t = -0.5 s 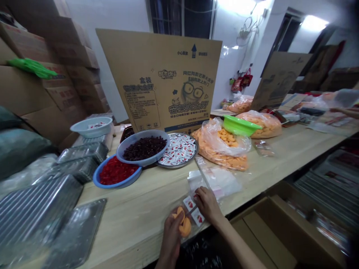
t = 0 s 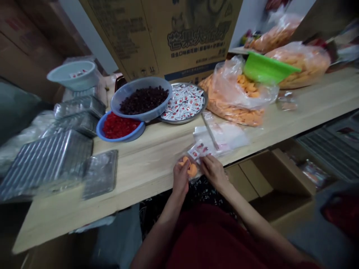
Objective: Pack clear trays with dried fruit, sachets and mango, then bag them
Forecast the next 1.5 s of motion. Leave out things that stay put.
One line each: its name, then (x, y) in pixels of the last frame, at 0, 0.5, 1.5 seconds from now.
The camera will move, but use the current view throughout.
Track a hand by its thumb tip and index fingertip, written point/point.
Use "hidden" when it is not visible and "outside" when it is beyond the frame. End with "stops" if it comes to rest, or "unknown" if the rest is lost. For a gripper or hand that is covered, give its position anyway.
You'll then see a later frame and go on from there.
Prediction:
clear plastic packaging bag: (199, 152) (193, 155) (190, 162)
left hand: (191, 160)/(189, 161) (180, 161)/(184, 164) (167, 174)/(164, 170)
right hand: (202, 162)/(200, 164) (189, 175)/(184, 175) (181, 194)/(179, 175)

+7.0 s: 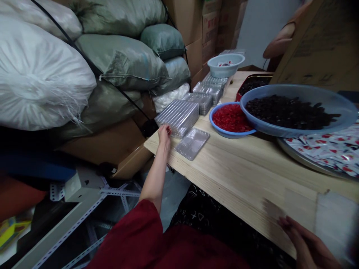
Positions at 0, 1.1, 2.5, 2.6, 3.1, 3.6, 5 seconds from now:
clear compartment tray: (286, 211) (254, 188) (257, 182) stops
dark dried fruit piece: hidden hidden hidden hidden hidden (259, 97) (286, 188)
left hand: (168, 125)/(167, 128) (219, 147)/(216, 141) (251, 102)/(252, 96) (258, 108)/(259, 99) (264, 103)/(265, 102) (265, 96)/(261, 97) (236, 114)/(233, 114)
right hand: (289, 233)/(291, 223) (278, 202)/(283, 191) (261, 206)/(266, 195) (262, 206)/(265, 194) (266, 211)/(267, 200) (274, 217)/(272, 205) (273, 210)/(272, 201)

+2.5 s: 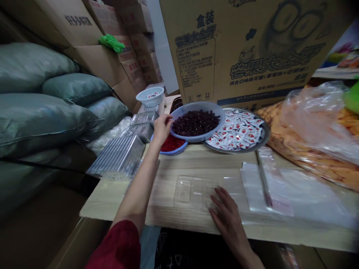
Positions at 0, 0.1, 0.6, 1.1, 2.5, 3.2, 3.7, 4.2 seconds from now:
dark dried fruit piece: hidden hidden hidden (175, 119) (214, 183) stops
left hand: (173, 124)/(170, 120) (181, 126)/(177, 121) (183, 121)/(182, 120) (179, 117)/(177, 118) (169, 136)/(167, 137) (186, 123)/(184, 122) (220, 196)/(220, 198) (171, 144)/(169, 139)
right hand: (213, 210)/(211, 197) (214, 209)/(210, 197) (217, 212)/(213, 201) (223, 215)/(217, 205) (222, 207)/(217, 199) stops

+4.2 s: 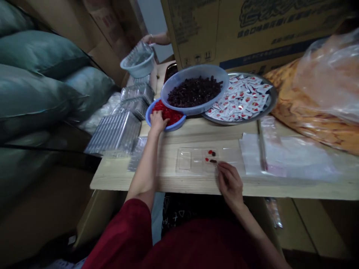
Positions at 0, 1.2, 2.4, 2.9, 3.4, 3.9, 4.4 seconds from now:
long red dried fruit piece: hidden (211, 171) (208, 164) stops
white and red sachet: hidden hidden hidden (214, 144) (196, 151) (195, 148) (195, 148)
white and red sachet: hidden hidden hidden (215, 144) (213, 164) (197, 165) (195, 163)
left hand: (167, 119)/(164, 113) (214, 174)/(216, 169) (197, 161)/(200, 160) (214, 137)/(215, 134) (198, 147)/(200, 142) (197, 164)/(198, 160) (191, 163)/(192, 163)
right hand: (221, 174)/(216, 167) (222, 176)/(216, 169) (228, 109)/(227, 109) (218, 141)/(219, 139) (212, 164)/(210, 160) (204, 170)/(203, 162) (204, 171)/(199, 166)

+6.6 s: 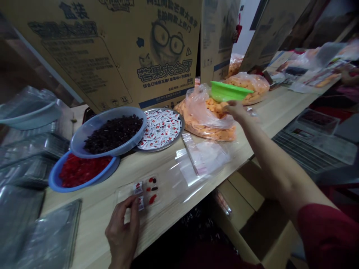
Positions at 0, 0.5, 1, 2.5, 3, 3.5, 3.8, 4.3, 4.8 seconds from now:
clear compartment tray: (139, 196) (139, 196) (139, 196) (139, 199) (139, 211) (123, 227) (123, 227) (123, 227) (122, 223)
red dried fruit piece: (151, 180) (151, 180) (151, 180) (154, 184) (153, 188) (152, 195) (152, 199) stops
long red dried fruit piece: (153, 199) (153, 199) (153, 199) hidden (159, 215) (150, 222) (149, 223) (147, 224) (144, 226)
white and red sachet: (139, 187) (139, 187) (139, 187) (141, 190) (144, 198) hidden hidden hidden (137, 204)
white and red sachet: (140, 202) (140, 202) (140, 202) (144, 207) (145, 216) (138, 224) (138, 224) (138, 222) (138, 220)
orange mango slice: hidden hidden hidden (127, 200) (129, 203) (122, 208) (117, 212) stops
orange mango slice: hidden hidden hidden (136, 204) (147, 203) (126, 213) (115, 220) (127, 215) (120, 220)
left hand: (137, 205)/(136, 199) (135, 220)/(135, 212) (136, 216)/(134, 209) (122, 208)/(124, 200) (124, 207)/(132, 199) (128, 216)/(126, 214) (117, 221)/(108, 218) (123, 219)/(125, 212) (74, 233)/(71, 229)
right hand: (222, 109)/(222, 107) (211, 117)/(209, 117) unknown

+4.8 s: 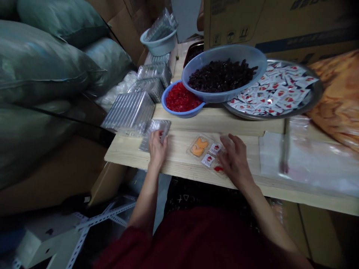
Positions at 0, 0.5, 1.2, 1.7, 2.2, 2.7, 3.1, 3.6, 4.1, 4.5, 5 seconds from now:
clear compartment tray: (210, 155) (211, 160) (215, 159) (215, 159) (215, 159) (215, 157) (214, 155) (215, 171) (204, 157) stops
clear flat tray lid: (155, 134) (156, 135) (155, 135) (156, 135) (197, 148) (215, 155) (215, 154) (216, 170) (205, 157) stops
red dried fruit piece: (230, 155) (230, 155) (230, 155) (230, 155) (230, 155) (231, 152) (231, 150) (229, 159) (216, 145) stops
dark dried fruit piece: (234, 150) (234, 150) (234, 150) (234, 150) (234, 150) (235, 155) (235, 158) (234, 161) (220, 146) stops
red dried fruit piece: (227, 153) (227, 153) (227, 153) (227, 153) (227, 153) (225, 159) (225, 156) (228, 168) (216, 151) stops
dark dried fruit piece: (232, 159) (232, 159) (232, 159) (232, 159) (232, 159) (231, 162) (231, 160) (234, 169) (221, 152) stops
long red dried fruit piece: (218, 169) (223, 173) (227, 172) (227, 172) (227, 172) (226, 169) (226, 167) (233, 179) (222, 160) stops
white and red sachet: (215, 149) (214, 153) (217, 152) (217, 152) (217, 152) (217, 150) (216, 149) (216, 162) (203, 151) stops
white and red sachet: (208, 160) (211, 165) (213, 164) (213, 164) (213, 164) (213, 163) (214, 161) (219, 179) (208, 163) stops
orange mango slice: (202, 143) (201, 151) (203, 150) (203, 150) (203, 150) (203, 147) (203, 147) (200, 166) (190, 157) stops
orange mango slice: (197, 150) (198, 157) (200, 158) (200, 158) (200, 157) (200, 156) (200, 155) (203, 179) (194, 168) stops
left hand: (168, 137)/(167, 133) (164, 135)/(162, 140) (163, 137)/(164, 140) (159, 135)/(160, 135) (197, 167)/(194, 167) (198, 147)/(194, 138) (197, 145)/(197, 142) (207, 170)/(203, 162) (196, 161)/(194, 158) stops
right hand: (219, 154)/(219, 138) (216, 171)/(215, 148) (219, 172)/(219, 151) (217, 170)/(220, 151) (210, 156)/(202, 155) (236, 163)/(243, 152) (237, 155)/(239, 144) (241, 162)/(236, 156) (246, 168)/(245, 165) (251, 172)/(252, 166) (248, 172)/(253, 165)

